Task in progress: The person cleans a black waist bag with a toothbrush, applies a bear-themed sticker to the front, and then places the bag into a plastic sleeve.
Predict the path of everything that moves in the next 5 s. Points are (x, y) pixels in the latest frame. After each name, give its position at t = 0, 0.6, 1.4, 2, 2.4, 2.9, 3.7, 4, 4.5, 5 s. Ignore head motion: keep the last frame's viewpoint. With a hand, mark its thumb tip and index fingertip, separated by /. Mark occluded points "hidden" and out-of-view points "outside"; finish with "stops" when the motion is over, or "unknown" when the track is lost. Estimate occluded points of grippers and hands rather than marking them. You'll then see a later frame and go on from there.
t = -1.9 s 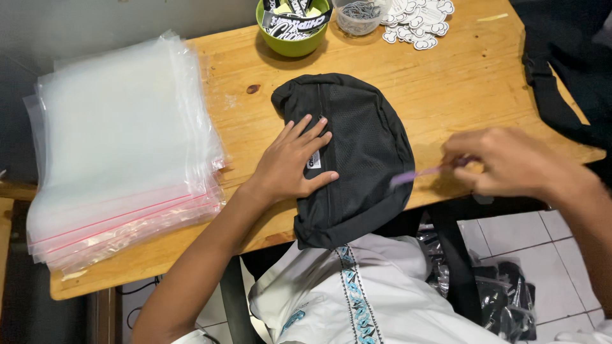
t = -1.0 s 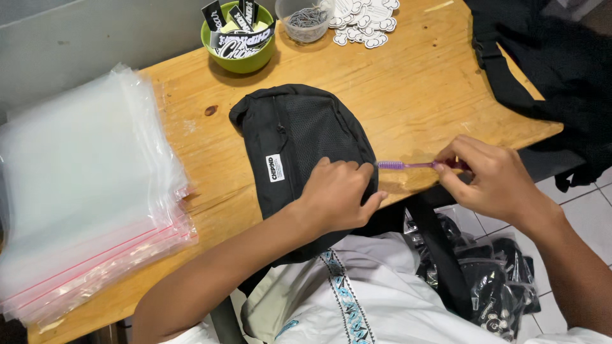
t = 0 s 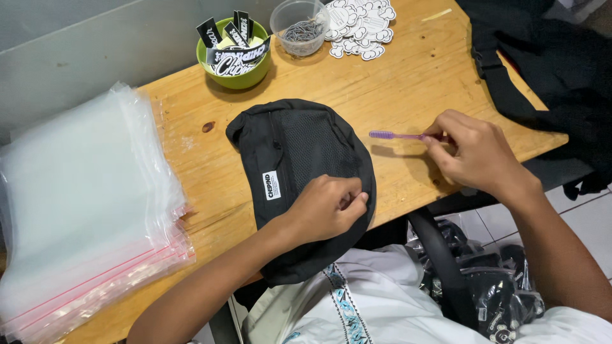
black waist bag: (304, 186) (308, 189) (305, 188) (301, 189) (299, 185) (306, 145) (311, 177) (309, 175) (309, 176) (315, 176)
purple toothbrush: (415, 137) (393, 161) (398, 158) (358, 187) (371, 152) (373, 49) (283, 120) (284, 121) (281, 125) (284, 130)
left hand: (362, 198)/(346, 208) (344, 135)/(354, 132) (339, 135)/(347, 135) (267, 208)/(277, 198) (239, 217)/(273, 198) (254, 151)/(252, 156) (264, 146)/(259, 157) (264, 141)/(253, 143) (242, 136)/(234, 135) (251, 141)/(251, 131)
right hand: (429, 140)/(433, 140) (406, 172)/(406, 176) (413, 169)/(413, 167) (384, 206)/(360, 188) (376, 162)/(372, 156) (367, 76)/(367, 83) (288, 132)/(296, 125) (288, 132)/(296, 125) (294, 132)/(291, 125) (301, 135)/(286, 130)

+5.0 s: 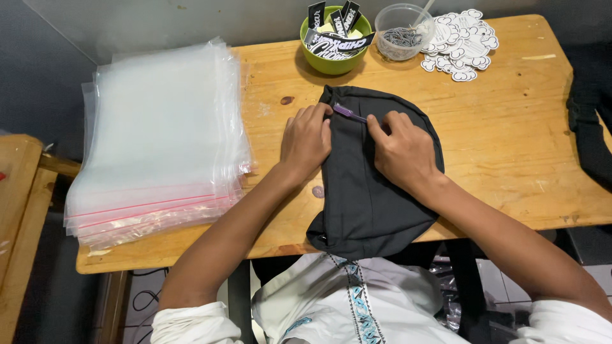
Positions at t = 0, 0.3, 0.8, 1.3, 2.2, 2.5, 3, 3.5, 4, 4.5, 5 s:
purple toothbrush: (368, 120) (375, 177) (373, 232) (394, 201) (446, 123) (474, 197) (422, 233) (472, 217) (476, 168) (453, 120) (440, 78)
left hand: (327, 123)/(331, 113) (327, 124)/(333, 115) (325, 125)/(331, 115) (353, 149)/(358, 121) (350, 169)/(384, 139) (349, 168)/(381, 140) (349, 168)/(382, 137) (347, 165)/(380, 136) (345, 163)/(383, 138) (349, 163)/(382, 138) (351, 160)/(376, 142)
right hand: (384, 129)/(371, 121) (396, 187)/(380, 181) (403, 241)/(375, 229) (429, 212)/(399, 200) (462, 145)/(449, 132) (491, 220)/(482, 210) (445, 238)/(418, 228) (505, 225)/(478, 215) (498, 197)/(481, 169) (471, 139)/(455, 127) (453, 101)/(444, 90)

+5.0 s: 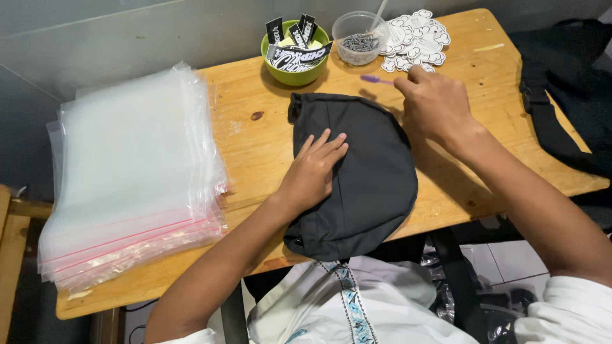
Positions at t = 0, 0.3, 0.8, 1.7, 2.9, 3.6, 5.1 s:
purple toothbrush: (395, 82) (354, 106) (427, 157) hidden (468, 133) stops
left hand: (326, 168)/(347, 148) (325, 169)/(347, 148) (326, 171)/(347, 146) (253, 121)/(264, 123) (373, 206)/(386, 188) (350, 80)/(354, 70) (378, 71)/(383, 66)
right hand: (414, 101)/(404, 92) (375, 111)/(357, 106) (445, 174)/(434, 166) (293, 172)/(314, 175) (473, 143)/(479, 140) (368, 45)/(364, 41) (419, 11)/(415, 21)

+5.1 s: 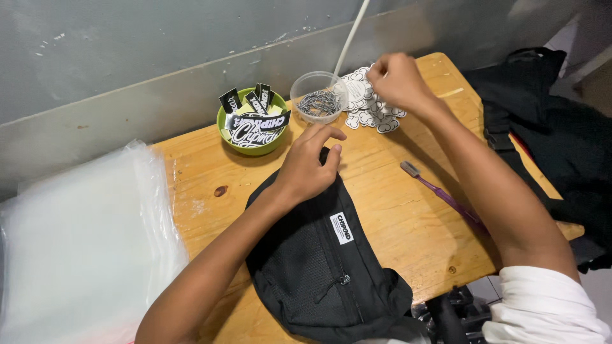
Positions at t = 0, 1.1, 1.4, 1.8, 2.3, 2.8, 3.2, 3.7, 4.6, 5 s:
brown and white crossbones tag: hidden outside (209, 338) (236, 319) outside outside outside outside outside outside
small metal ball chain: hidden hidden (290, 249) (289, 236) (306, 221) (299, 219) (300, 225) (300, 220) (301, 225) (331, 272)
left hand: (337, 147)/(342, 140) (266, 230)/(263, 221) (276, 236)/(272, 233) (280, 235)/(273, 226) (289, 248)/(283, 244) (283, 240)/(280, 240) (286, 240)/(284, 240) (289, 241)/(285, 241) (279, 249)/(265, 239) (289, 270)/(289, 259)
right hand: (373, 72)/(371, 80) (270, 272)/(278, 272) (290, 255)/(305, 246) (293, 234)/(291, 234) (307, 219)/(309, 219) (301, 217)/(296, 214) (301, 226)/(296, 225) (301, 220)/(290, 206) (318, 216)/(318, 212) (358, 268)/(356, 262)

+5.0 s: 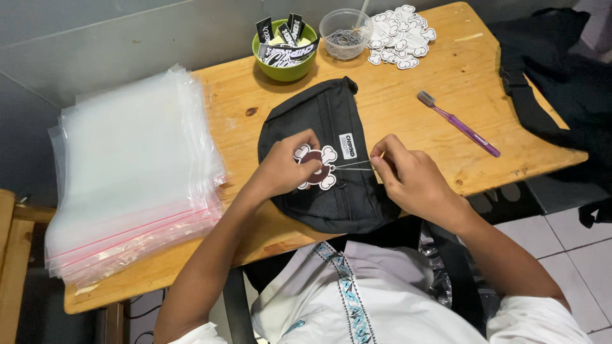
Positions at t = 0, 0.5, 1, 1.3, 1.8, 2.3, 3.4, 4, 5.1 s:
black waist bag: (325, 160) (325, 160) (323, 159) (321, 157) (327, 153) (323, 154) (313, 148) stops
small metal ball chain: (353, 166) (351, 175) (342, 181) (350, 178) (386, 182) (379, 185) (372, 168) (375, 171) (376, 171)
left hand: (315, 163)/(316, 155) (323, 176)/(329, 147) (320, 162)/(315, 159) (350, 178)/(356, 160) (378, 182)/(377, 182) (376, 183)/(369, 185) (363, 166)/(365, 169) (367, 168)/(367, 173) (370, 173)/(369, 173)
right hand: (378, 161)/(376, 157) (368, 172)/(366, 169) (357, 186)/(360, 181) (363, 180)/(367, 179) (384, 193)/(390, 190) (384, 196)/(389, 192) (379, 186)/(382, 181) (378, 185)/(378, 181) (391, 188)/(380, 185)

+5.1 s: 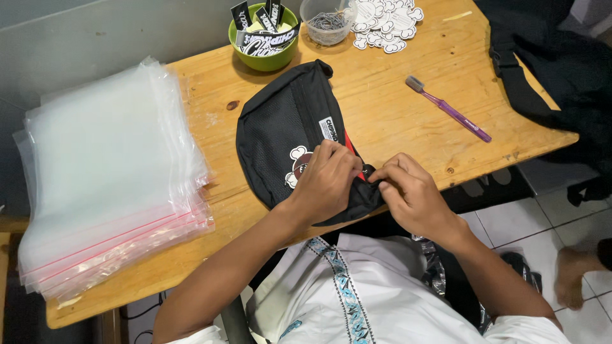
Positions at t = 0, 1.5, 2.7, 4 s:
small metal ball chain: (364, 171) (313, 141) stops
left hand: (359, 168)/(358, 168) (380, 199)/(371, 198) (371, 160)/(367, 162) (373, 156)/(369, 158)
right hand: (382, 182)/(370, 179) (373, 143)/(381, 141) (396, 145)/(399, 143) (400, 181)/(401, 183)

